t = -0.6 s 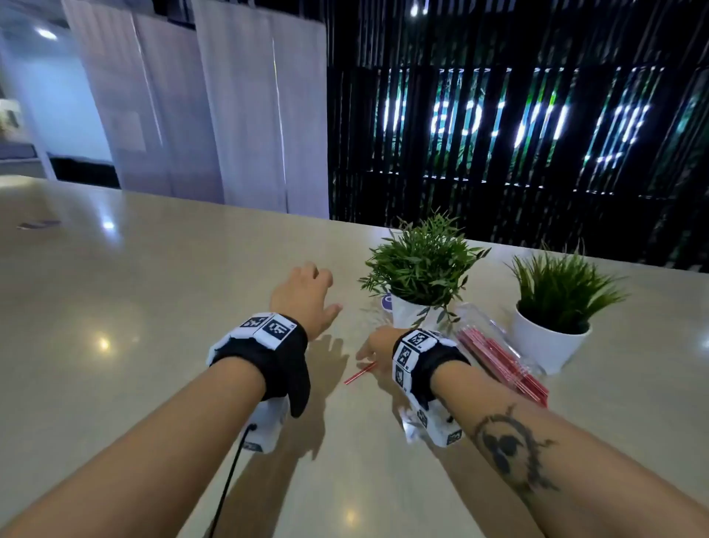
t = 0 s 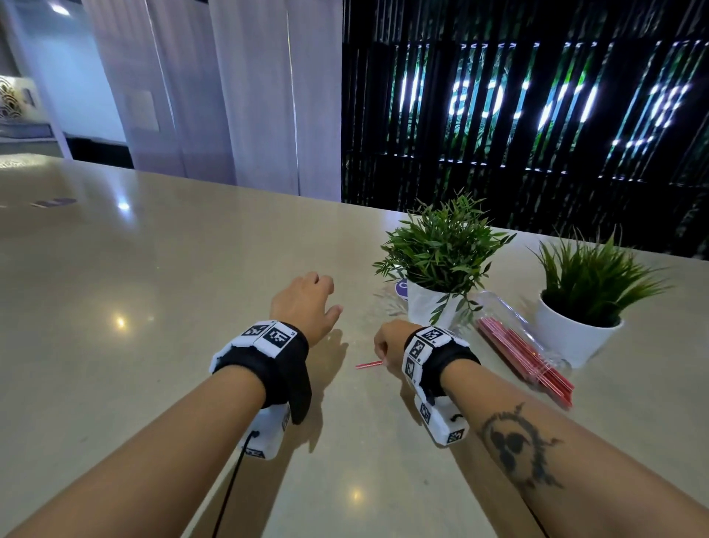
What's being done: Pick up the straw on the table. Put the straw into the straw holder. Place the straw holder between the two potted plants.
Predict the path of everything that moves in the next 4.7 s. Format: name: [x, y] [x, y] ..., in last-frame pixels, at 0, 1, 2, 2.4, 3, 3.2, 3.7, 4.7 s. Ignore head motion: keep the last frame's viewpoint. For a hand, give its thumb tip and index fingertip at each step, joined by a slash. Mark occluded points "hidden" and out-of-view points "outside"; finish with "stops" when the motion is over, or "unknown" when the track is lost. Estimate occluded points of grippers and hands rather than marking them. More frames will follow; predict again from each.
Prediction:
red and white striped straw: [376, 364] [654, 323] outside outside outside outside outside hidden
clear straw holder jar with red straws: [521, 351] [536, 350] [591, 342] [580, 357] [666, 372] outside outside outside
left hand: [341, 300]/[331, 287] [518, 364]/[535, 328] [599, 375]/[582, 317] [631, 356]/[592, 311] outside/[672, 294] outside outside outside/[664, 214]
right hand: [396, 354]/[389, 360] [663, 308]/[668, 311] outside outside outside outside outside [705, 374]/outside

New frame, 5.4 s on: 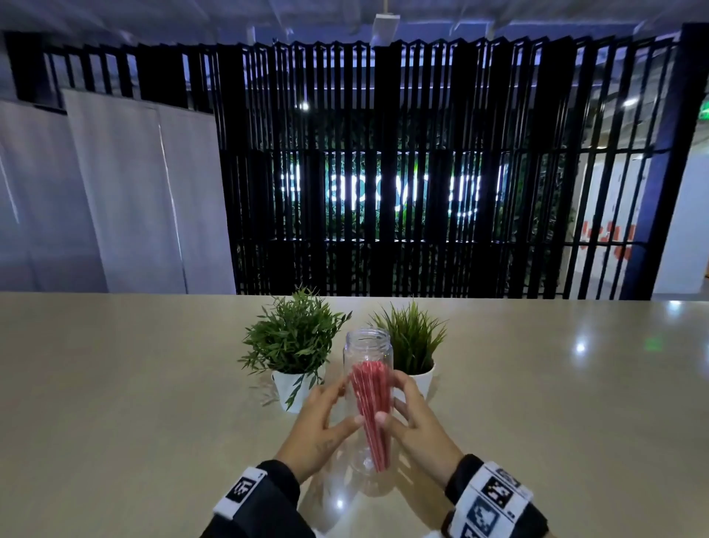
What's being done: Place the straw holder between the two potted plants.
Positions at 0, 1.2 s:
clear straw holder jar with red straws: [370, 402] [354, 380]
left hand: [372, 416]/[362, 368] [338, 406]/[343, 360]
right hand: [366, 410]/[376, 367] [357, 389]/[366, 370]

